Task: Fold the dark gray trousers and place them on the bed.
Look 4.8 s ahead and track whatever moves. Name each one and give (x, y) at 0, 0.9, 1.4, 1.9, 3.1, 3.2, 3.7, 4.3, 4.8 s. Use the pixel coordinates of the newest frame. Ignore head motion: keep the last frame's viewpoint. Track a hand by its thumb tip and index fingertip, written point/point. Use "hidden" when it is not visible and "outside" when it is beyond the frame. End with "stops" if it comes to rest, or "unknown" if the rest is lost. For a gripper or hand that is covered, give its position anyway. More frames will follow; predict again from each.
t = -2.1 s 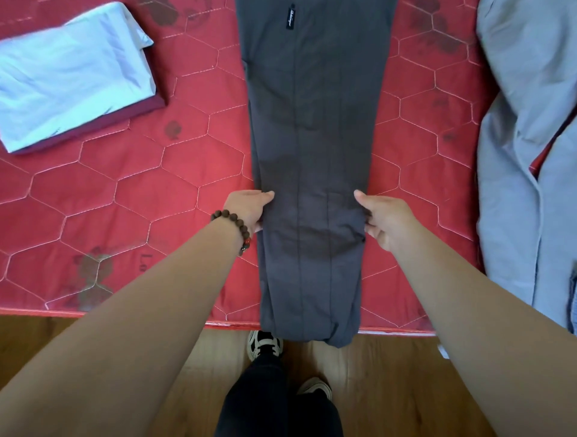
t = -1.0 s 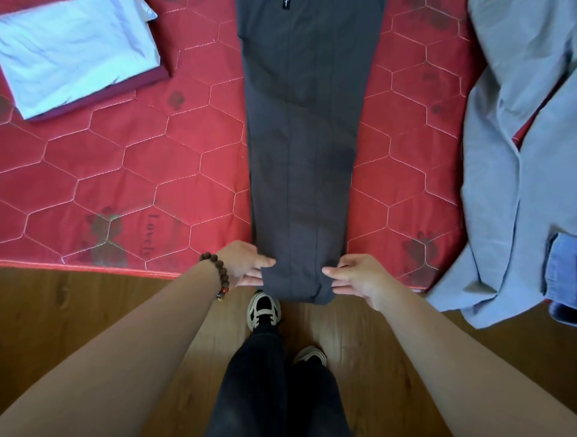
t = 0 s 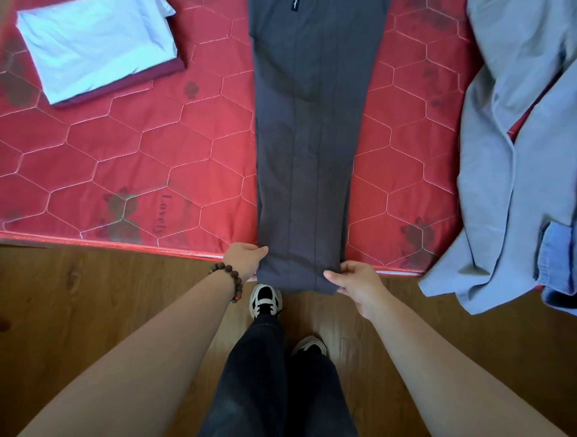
dark gray trousers: (308, 108) (316, 142) (316, 142) (316, 142) (313, 108) (311, 94) (311, 104) stops
left hand: (267, 249)/(267, 259) (308, 135)/(302, 120) (277, 38)/(265, 18) (315, 3)/outside outside outside outside (301, 74)/(298, 55) (294, 172)/(293, 146)
right hand: (323, 273)/(328, 274) (319, 140)/(320, 132) (337, 47)/(347, 33) outside outside outside outside (309, 71)/(317, 50) (299, 168)/(307, 146)

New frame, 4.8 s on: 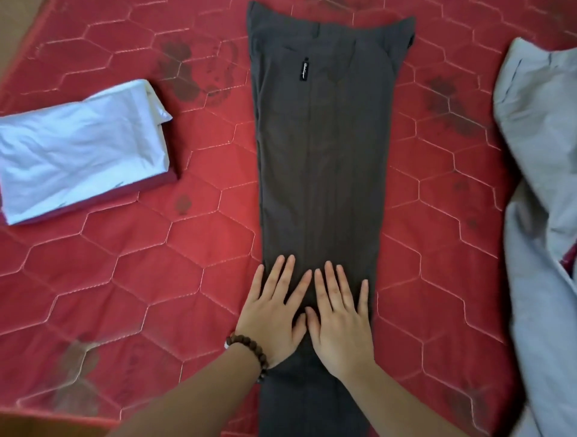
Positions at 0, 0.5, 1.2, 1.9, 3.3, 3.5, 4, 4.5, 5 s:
dark gray trousers: (320, 198) (320, 198) (320, 198) (323, 162) (326, 168) (326, 180) (328, 183) (328, 183) (328, 146)
left hand: (303, 312)/(302, 273) (261, 412)/(270, 367) outside/(290, 399) (293, 205)/(298, 222) (302, 293)/(310, 290) (303, 322)/(295, 334) (317, 306)/(314, 273) (245, 253)/(286, 228) (283, 230)/(287, 233)
right hand: (310, 306)/(319, 274) outside/(306, 398) outside/(327, 412) (347, 216)/(340, 228) (380, 297)/(359, 289) (374, 324)/(360, 320) (347, 306)/(349, 272) (403, 257)/(354, 235) (355, 242)/(344, 234)

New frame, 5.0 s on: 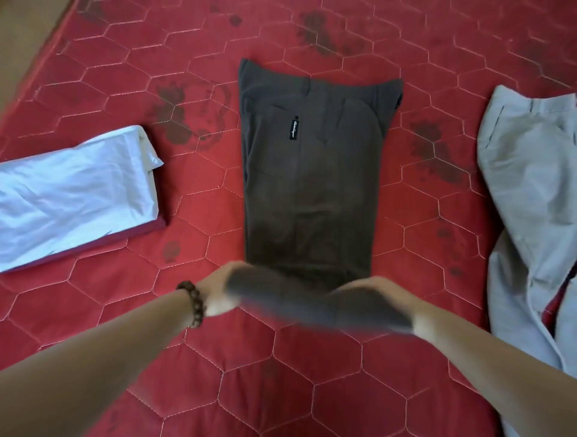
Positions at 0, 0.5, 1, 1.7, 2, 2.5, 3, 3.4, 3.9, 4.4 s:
dark gray trousers: (313, 198) (312, 190) (310, 210) (310, 210) (310, 210) (313, 207) (316, 155) stops
left hand: (268, 280)/(273, 281) (272, 246)/(280, 247) (292, 254)/(294, 232) (240, 254)/(277, 237) (232, 251)/(274, 243) (260, 226)/(281, 232) (268, 137)/(276, 137) (256, 130)/(255, 133) (314, 143)/(313, 121) (260, 149)/(244, 134)
right hand: (337, 299)/(327, 288) (350, 259)/(341, 255) (323, 257)/(326, 230) (386, 265)/(341, 242) (383, 257)/(331, 241) (359, 243)/(343, 242) (363, 162)/(358, 156) (356, 160)/(359, 166) (322, 145)/(330, 122) (353, 151)/(364, 138)

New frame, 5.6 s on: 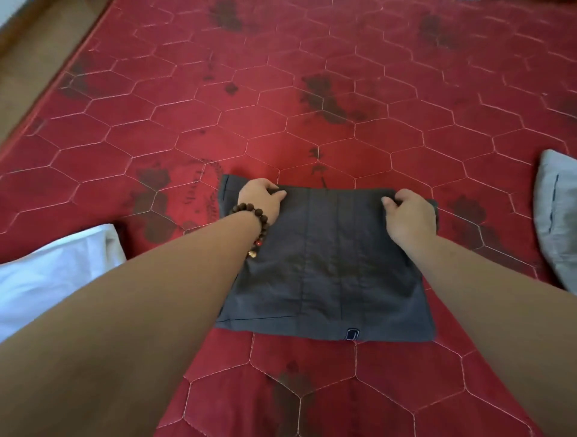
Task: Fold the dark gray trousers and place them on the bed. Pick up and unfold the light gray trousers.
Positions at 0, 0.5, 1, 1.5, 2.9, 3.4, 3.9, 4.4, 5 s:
dark gray trousers: (329, 259) (321, 255) (321, 254) (263, 290) (264, 274) stops
light gray trousers: (559, 216) (559, 216) (559, 216) (559, 216) (559, 216) (559, 216) outside outside outside
left hand: (281, 188)/(276, 188) (330, 235)/(330, 203) (273, 245)/(258, 215) (200, 290)/(178, 269) outside/(473, 411) outside outside outside outside
right hand: (387, 194)/(392, 202) (328, 228)/(328, 203) (359, 252)/(374, 221) (300, 284)/(312, 245) outside outside outside outside outside

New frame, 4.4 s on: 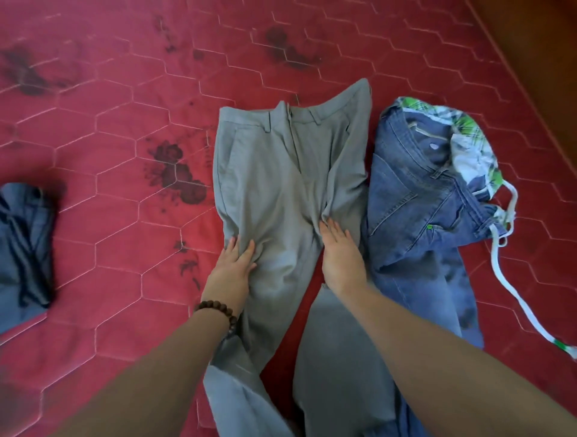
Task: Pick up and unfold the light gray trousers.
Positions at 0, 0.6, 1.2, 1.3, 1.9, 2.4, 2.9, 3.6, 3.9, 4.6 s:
light gray trousers: (293, 261) (282, 308) (282, 279) (281, 280) hidden hidden hidden hidden hidden hidden
left hand: (249, 259)/(251, 238) (268, 263)/(229, 224) (245, 220)/(232, 195) (238, 215)/(225, 196) unknown
right hand: (335, 240)/(325, 214) (279, 245)/(291, 215) (271, 200)/(272, 189) (278, 206)/(274, 194) unknown

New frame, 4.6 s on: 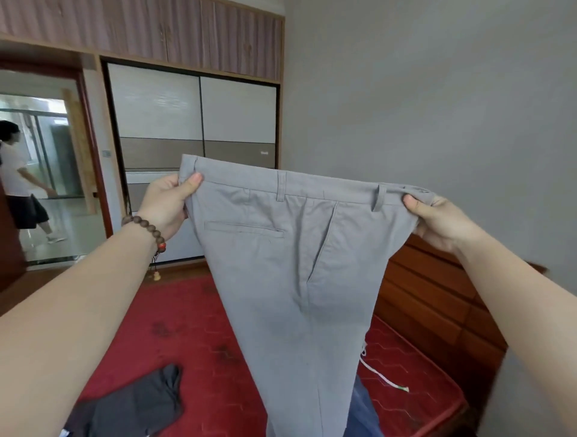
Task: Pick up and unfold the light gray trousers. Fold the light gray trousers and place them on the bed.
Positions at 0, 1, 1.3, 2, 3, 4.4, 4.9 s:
light gray trousers: (302, 297) (302, 316) (307, 286) (254, 309) outside outside (254, 414)
left hand: (201, 178)/(209, 178) (193, 191)/(216, 194) (171, 152)/(197, 150) (182, 244)/(188, 240) (197, 314)/(187, 314) outside outside
right hand: (402, 195)/(388, 190) (390, 188)/(377, 190) (402, 143)/(381, 146) (299, 228)/(297, 232) (262, 301)/(266, 298) outside outside

